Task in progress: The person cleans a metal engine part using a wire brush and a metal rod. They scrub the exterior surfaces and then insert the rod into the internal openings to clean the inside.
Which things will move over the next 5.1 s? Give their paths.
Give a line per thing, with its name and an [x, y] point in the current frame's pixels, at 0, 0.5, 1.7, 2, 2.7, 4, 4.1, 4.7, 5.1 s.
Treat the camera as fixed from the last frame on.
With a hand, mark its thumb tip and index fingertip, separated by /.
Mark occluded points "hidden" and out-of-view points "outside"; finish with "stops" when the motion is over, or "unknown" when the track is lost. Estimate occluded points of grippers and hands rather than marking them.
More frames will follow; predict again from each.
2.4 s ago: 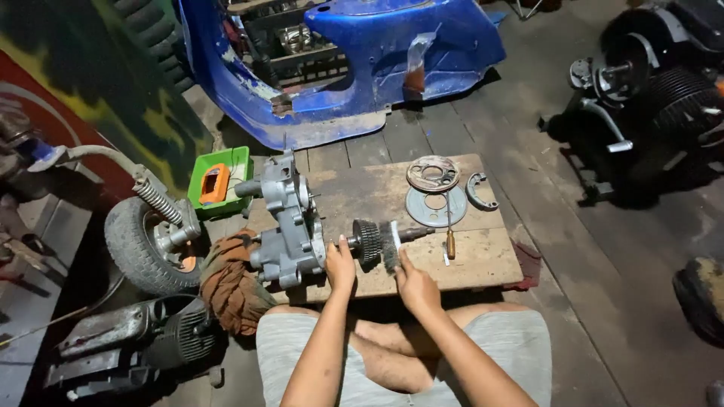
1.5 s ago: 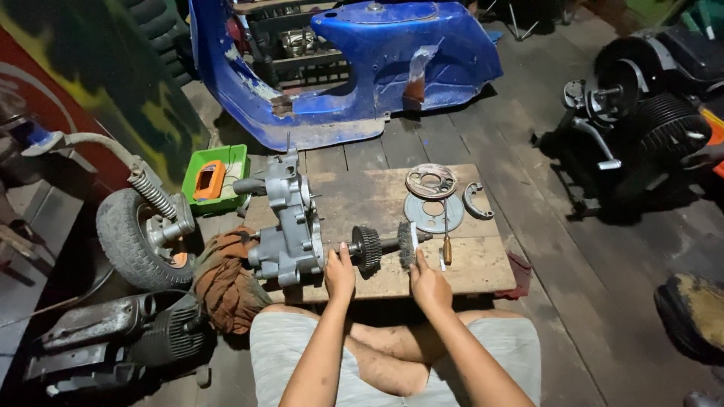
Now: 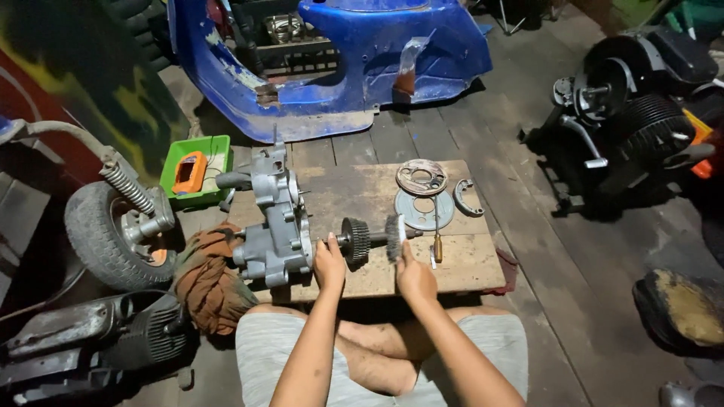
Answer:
wire brush with red handle: [399, 244] [384, 242] [388, 244] [388, 245] [388, 245] [388, 246] [384, 246] [382, 238] [391, 230]
left hand: [331, 235]/[331, 246] [329, 224]/[331, 237] [326, 220]/[327, 230] [331, 218]/[330, 216] [333, 218]/[333, 227] [343, 224]/[333, 231] [343, 224]/[333, 228] [336, 252]/[332, 242] [340, 227]/[340, 229]
right hand: [397, 260]/[403, 244] [383, 258]/[386, 244] [388, 260]/[392, 243] [388, 259]/[392, 243] [387, 261]/[392, 245] [388, 258]/[391, 243] [386, 262]/[390, 245] [381, 248]/[396, 248] [387, 252]/[390, 246]

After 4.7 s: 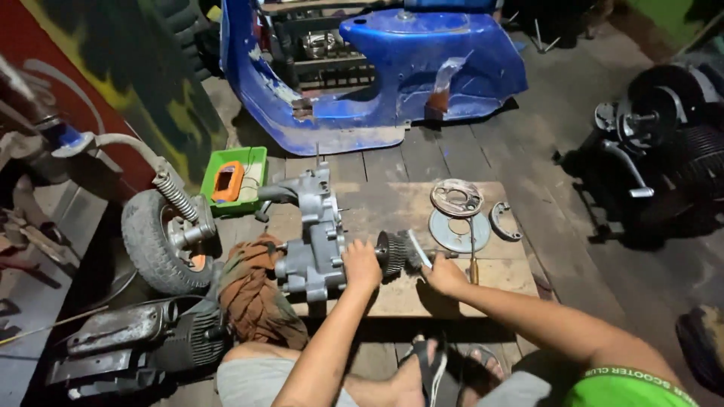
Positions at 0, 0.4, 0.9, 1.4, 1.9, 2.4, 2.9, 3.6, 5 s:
wire brush with red handle: [421, 257] [431, 250] [428, 251] [435, 254] [443, 250] [440, 244] [441, 213] [418, 196] [324, 177]
gear shaft: [400, 254] [408, 243] [406, 245] [409, 246] [409, 246] [408, 246] [405, 244] [393, 242] [417, 243]
left hand: [372, 266]/[368, 254] [376, 238]/[376, 240] [375, 247]/[371, 245] [377, 246]/[374, 247] [378, 244]/[374, 243] [379, 248]/[373, 247] [380, 250]/[374, 230] [391, 241]/[393, 248] [346, 227]/[318, 205]
right hand: [420, 268]/[434, 268] [426, 273]/[428, 265] [424, 258]/[434, 268] [429, 260]/[435, 271] [440, 255]/[447, 269] [445, 239]/[446, 259] [444, 219]/[438, 227] [402, 195]/[391, 204] [320, 191]/[341, 196]

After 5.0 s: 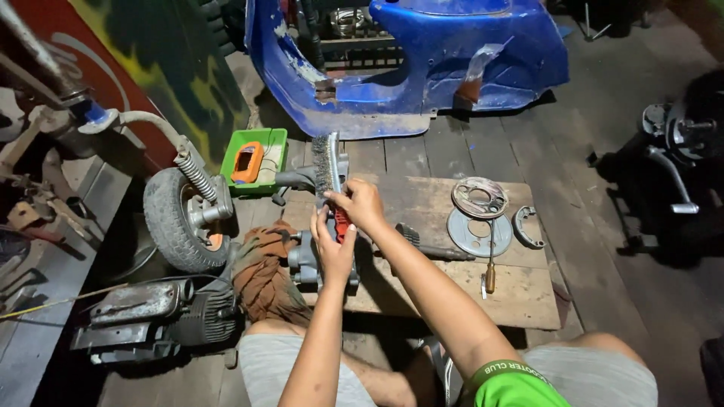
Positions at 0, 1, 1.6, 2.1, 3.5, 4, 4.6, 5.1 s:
wire brush with red handle: [333, 183] [329, 189] [328, 187] [330, 188] [331, 185] [329, 188] [314, 195] [321, 194]
gear shaft: [421, 245] [413, 248] [421, 243] [506, 192] [524, 235] [504, 246] stops
gray metal engine casing: [315, 220] [315, 220] [315, 220] [315, 220] [315, 220] [315, 220] [315, 220] [334, 211]
right hand: [328, 196]/[348, 201] [414, 265]/[419, 255] [425, 256]/[428, 258] [505, 211]/[505, 210] [508, 254]/[515, 258] [528, 265]/[548, 268] [321, 156]/[327, 142] [342, 157]/[345, 160]

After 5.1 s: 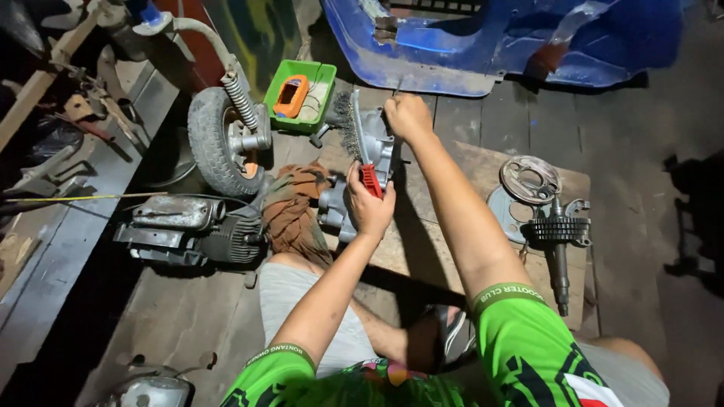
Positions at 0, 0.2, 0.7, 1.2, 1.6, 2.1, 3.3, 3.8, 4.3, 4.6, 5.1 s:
wire brush with red handle: [358, 140] [362, 139] [410, 151] [409, 148] [413, 182] [523, 186] [470, 163] [462, 161] [463, 166] [464, 168] [446, 187]
gray metal engine casing: [368, 162] [372, 161] [414, 179] [419, 183] [422, 186] [426, 186] [399, 175] [399, 175] stops
left hand: [391, 184]/[358, 164] [388, 187]/[358, 160] [405, 208]/[396, 166] [397, 192]/[393, 169] [423, 224]/[408, 198] [435, 191]/[426, 155] [403, 161]/[388, 125] [401, 162]/[387, 126] [401, 162]/[386, 127] [402, 165]/[387, 133] [414, 180]/[402, 139]
right hand: [387, 104]/[389, 109] [403, 111]/[403, 112] [457, 158]/[468, 163] [494, 160]/[493, 152] [440, 228]/[443, 190] [511, 196]/[525, 199] [458, 168]/[483, 159] [444, 161]/[468, 161] [455, 161]/[476, 163] [457, 164]/[477, 165] [448, 187]/[461, 188]

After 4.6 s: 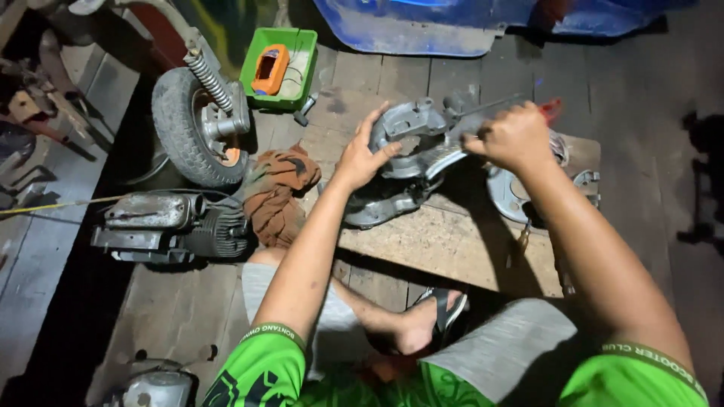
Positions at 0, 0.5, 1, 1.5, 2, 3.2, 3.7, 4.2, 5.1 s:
wire brush with red handle: [475, 144] [455, 165] [490, 163] [472, 172] [479, 174] [474, 182] [494, 172] [527, 165] [507, 165]
gray metal engine casing: [399, 158] [403, 163] [412, 167] [415, 165] [413, 166] [417, 163] stops
left hand: [404, 147]/[384, 108] [419, 163]/[402, 115] [428, 172]/[413, 121] [431, 168]/[416, 119] [431, 165]/[421, 122] [419, 155]/[425, 126] stops
right hand: [466, 139]/[490, 138] [457, 165]/[472, 166] [480, 157]/[512, 158] [459, 173]/[490, 173] [465, 173]/[498, 172] [466, 180]/[487, 183] [491, 163]/[505, 164] [526, 151]/[543, 156] [507, 152]/[526, 156]

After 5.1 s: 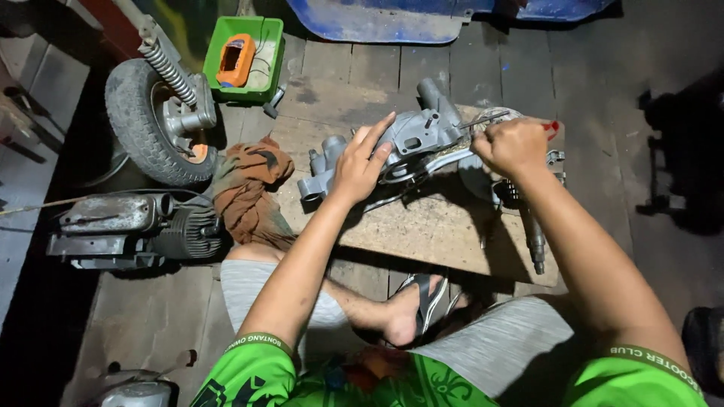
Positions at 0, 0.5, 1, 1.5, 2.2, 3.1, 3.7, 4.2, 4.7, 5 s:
wire brush with red handle: [477, 150] [454, 167] [469, 162] [458, 170] [503, 147] [504, 148] [473, 166] [458, 167] [456, 163] [449, 172]
right hand: [477, 137]/[495, 141] [448, 164]/[461, 168] [469, 150]/[483, 156] [458, 160]/[469, 168] [508, 138]/[521, 149] [504, 137]/[520, 149] [477, 159]/[491, 169] [463, 161]/[474, 171] [459, 156]/[471, 175] [450, 167]/[466, 178]

